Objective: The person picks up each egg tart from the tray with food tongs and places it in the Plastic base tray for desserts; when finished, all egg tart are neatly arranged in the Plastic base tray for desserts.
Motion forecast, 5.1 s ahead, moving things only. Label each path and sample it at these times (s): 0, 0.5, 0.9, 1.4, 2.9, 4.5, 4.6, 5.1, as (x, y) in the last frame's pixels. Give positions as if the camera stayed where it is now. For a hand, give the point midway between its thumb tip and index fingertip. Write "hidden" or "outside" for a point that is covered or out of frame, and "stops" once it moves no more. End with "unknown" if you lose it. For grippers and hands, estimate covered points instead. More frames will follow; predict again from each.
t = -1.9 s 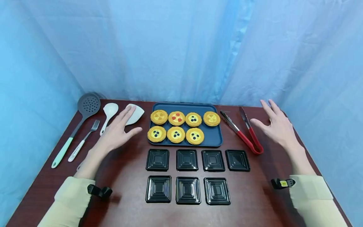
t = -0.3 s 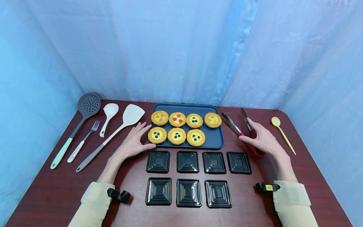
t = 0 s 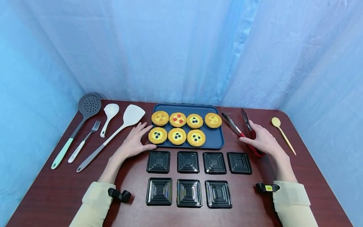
red-handled metal food tongs: (245, 132) (245, 132) (246, 132) (253, 129) (234, 122) (232, 122) (232, 122) (234, 120)
right hand: (246, 128) (248, 131) (249, 131) (256, 129) (246, 129) (244, 128) stops

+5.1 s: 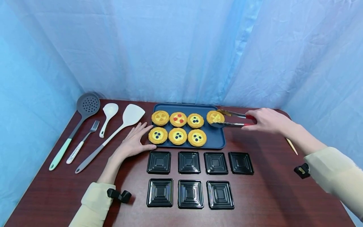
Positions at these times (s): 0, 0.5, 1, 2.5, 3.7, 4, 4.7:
red-handled metal food tongs: (235, 119) (231, 119) (198, 134) (182, 150) (182, 150) (188, 139) (215, 116)
egg tart with yellow fruit pieces: (216, 118) (206, 118) (171, 139) (158, 159) stops
right hand: (246, 125) (241, 124) (208, 136) (192, 150) (192, 149) (199, 141) (224, 118)

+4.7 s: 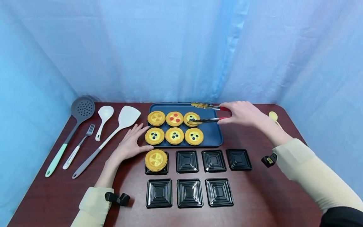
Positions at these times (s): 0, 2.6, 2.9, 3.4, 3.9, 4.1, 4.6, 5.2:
red-handled metal food tongs: (211, 113) (212, 118) (212, 119) (216, 113) (221, 128) (219, 139) (215, 153) (214, 154)
egg tart with three blueberries: (192, 119) (192, 119) (191, 119) (194, 114) (195, 129) (192, 140) (189, 156) (188, 159)
right hand: (221, 115) (223, 121) (223, 121) (227, 117) (234, 132) (232, 142) (226, 153) (224, 155)

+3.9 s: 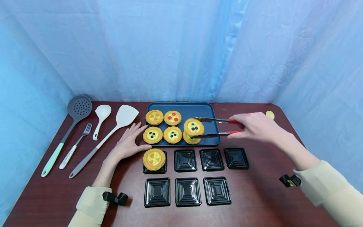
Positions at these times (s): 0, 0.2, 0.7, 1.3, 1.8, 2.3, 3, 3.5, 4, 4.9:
red-handled metal food tongs: (219, 127) (217, 138) (214, 151) (212, 153) (211, 153) (211, 153) (211, 153) (211, 153) (211, 152) (203, 112)
egg tart with three blueberries: (194, 128) (191, 139) (188, 155) (187, 157) stops
right hand: (231, 131) (230, 141) (224, 152) (222, 153) (221, 153) (221, 153) (220, 153) (221, 152) (221, 152) (213, 116)

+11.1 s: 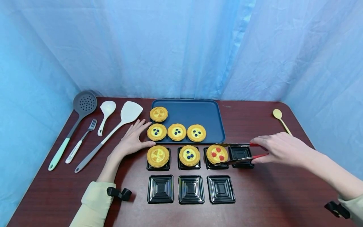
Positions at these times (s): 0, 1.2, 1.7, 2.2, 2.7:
red-handled metal food tongs: (242, 152) (243, 152) (243, 152) (221, 118) (186, 103)
right hand: (253, 154) (253, 154) (254, 152) (233, 121) (198, 105)

